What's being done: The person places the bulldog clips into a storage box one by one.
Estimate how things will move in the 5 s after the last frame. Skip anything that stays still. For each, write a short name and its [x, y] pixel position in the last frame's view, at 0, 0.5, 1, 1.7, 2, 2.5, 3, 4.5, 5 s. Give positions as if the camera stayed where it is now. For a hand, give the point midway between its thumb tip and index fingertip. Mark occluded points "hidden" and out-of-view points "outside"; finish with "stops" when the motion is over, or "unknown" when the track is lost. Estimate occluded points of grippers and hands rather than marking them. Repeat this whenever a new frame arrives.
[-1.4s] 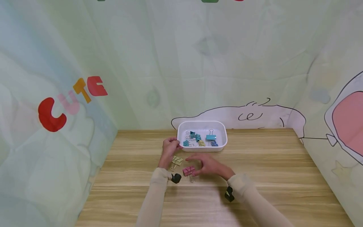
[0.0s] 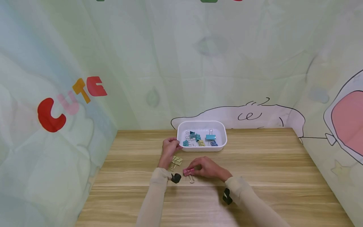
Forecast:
large pink bulldog clip: [189, 172] [191, 161] [193, 141] [195, 128] [195, 128] [195, 140] stops
right hand: [182, 170] [182, 160] [187, 141] [189, 128] [189, 127] [192, 121] [207, 121] [219, 137] [219, 136]

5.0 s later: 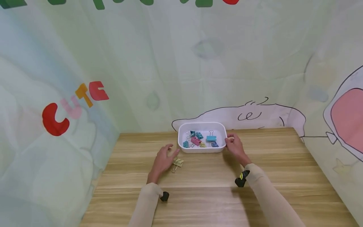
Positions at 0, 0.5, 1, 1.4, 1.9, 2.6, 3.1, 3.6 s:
large yellow bulldog clip: [178, 163] [178, 163] [176, 162] [174, 161] [178, 140] [194, 143] stops
left hand: [170, 147] [174, 158] [171, 160] [170, 159] [175, 139] [184, 133] [177, 133] [175, 140]
right hand: [219, 137] [219, 137] [219, 137] [219, 137] [219, 137] [219, 137] [219, 132] [211, 135]

